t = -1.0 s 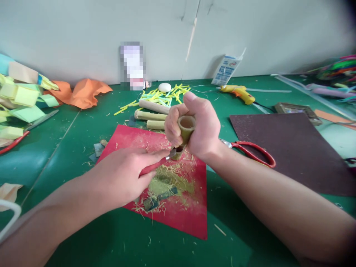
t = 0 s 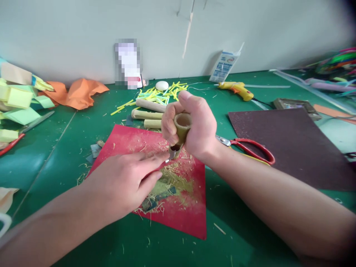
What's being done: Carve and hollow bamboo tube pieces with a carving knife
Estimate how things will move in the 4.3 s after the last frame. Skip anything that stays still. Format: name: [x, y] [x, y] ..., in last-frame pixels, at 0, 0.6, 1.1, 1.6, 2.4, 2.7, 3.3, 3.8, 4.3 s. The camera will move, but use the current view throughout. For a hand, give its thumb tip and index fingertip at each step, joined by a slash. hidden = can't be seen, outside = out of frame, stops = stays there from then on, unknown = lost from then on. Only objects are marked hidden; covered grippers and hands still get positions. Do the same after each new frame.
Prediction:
red-handled carving knife: [156, 169] [159, 166] [164, 166] [164, 164] [161, 166] [157, 167] [161, 166] [158, 168] [163, 164]
left hand: [159, 169]/[172, 154] [161, 168]/[174, 152] [162, 171]/[173, 153] [164, 168]/[174, 150] [165, 169]/[175, 150] [156, 169]/[171, 154] [165, 169]/[175, 149] [161, 169]/[175, 153] [166, 166]/[174, 148]
right hand: [178, 91]/[174, 134] [178, 89]/[174, 132] [179, 86]/[173, 130] [180, 87]/[174, 128] [192, 80]/[174, 130] [190, 78]/[173, 132] [184, 86]/[172, 130] [188, 80]/[172, 131] [189, 81]/[173, 131]

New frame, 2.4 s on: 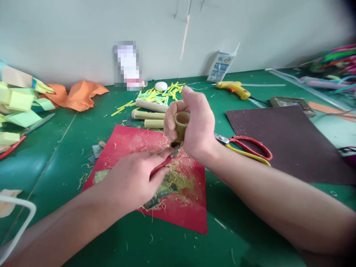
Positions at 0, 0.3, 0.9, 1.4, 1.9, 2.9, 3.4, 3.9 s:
red-handled carving knife: [162, 164] [159, 165] [163, 164] [160, 165] [164, 162] [161, 165] [159, 160] [156, 151]
left hand: [166, 166]/[175, 148] [157, 167]/[172, 152] [166, 166]/[175, 147] [162, 166]/[175, 151] [167, 163]/[175, 146] [167, 167]/[175, 149] [155, 165]/[166, 147] [155, 157]/[160, 136]
right hand: [190, 80]/[174, 128] [189, 78]/[174, 129] [183, 86]/[173, 128] [187, 79]/[173, 128] [188, 81]/[174, 129] [185, 80]/[174, 128] [192, 74]/[189, 122] [202, 67]/[191, 108]

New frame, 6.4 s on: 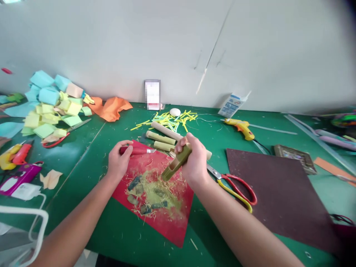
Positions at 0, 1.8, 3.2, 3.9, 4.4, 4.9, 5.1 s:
notched bamboo tube: [176, 163] [165, 172] [165, 173] [166, 173] [168, 182] stops
small gray-blue sandpaper piece: [144, 139] hidden [138, 135] [142, 163] [133, 159] [129, 157] [129, 158]
right hand: [190, 135]/[184, 147] [181, 175]/[181, 174] [172, 181]/[175, 174] [174, 182]/[175, 173] [177, 205]/[174, 198] [173, 252]/[166, 229] [179, 249]/[169, 230]

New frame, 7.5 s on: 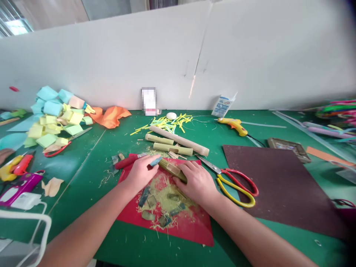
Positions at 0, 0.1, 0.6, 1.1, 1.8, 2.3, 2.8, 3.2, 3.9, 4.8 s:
small gray-blue sandpaper piece: [155, 162] [154, 165] [156, 162] [156, 164] [166, 166] [155, 158] [158, 159] [167, 165] stops
left hand: [158, 165]/[162, 156] [157, 165]/[162, 156] [159, 164]/[161, 156] [159, 164]/[162, 159] [163, 163]/[166, 163] [158, 154]/[159, 158] [159, 160]/[163, 156] [165, 164]/[169, 160] stops

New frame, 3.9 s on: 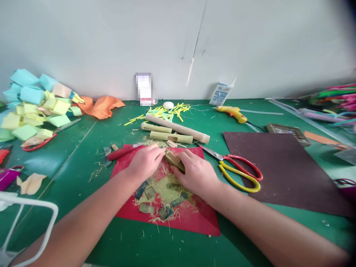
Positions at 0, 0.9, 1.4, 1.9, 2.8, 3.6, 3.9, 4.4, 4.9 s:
small gray-blue sandpaper piece: [165, 152] [163, 152] [163, 152] [157, 147] [156, 147] [162, 151] [168, 156] [166, 153] [157, 148]

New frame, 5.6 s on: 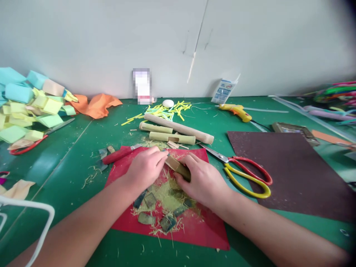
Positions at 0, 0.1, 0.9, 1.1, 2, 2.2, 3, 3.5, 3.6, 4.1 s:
small gray-blue sandpaper piece: [166, 154] [156, 147] [154, 143] [155, 144] [166, 154] [160, 149] [161, 151] [161, 150] [163, 152] [160, 150]
left hand: [161, 152]/[164, 150] [160, 151]/[163, 150] [151, 138]/[154, 146] [155, 144]/[158, 143] [162, 152]/[166, 149] stops

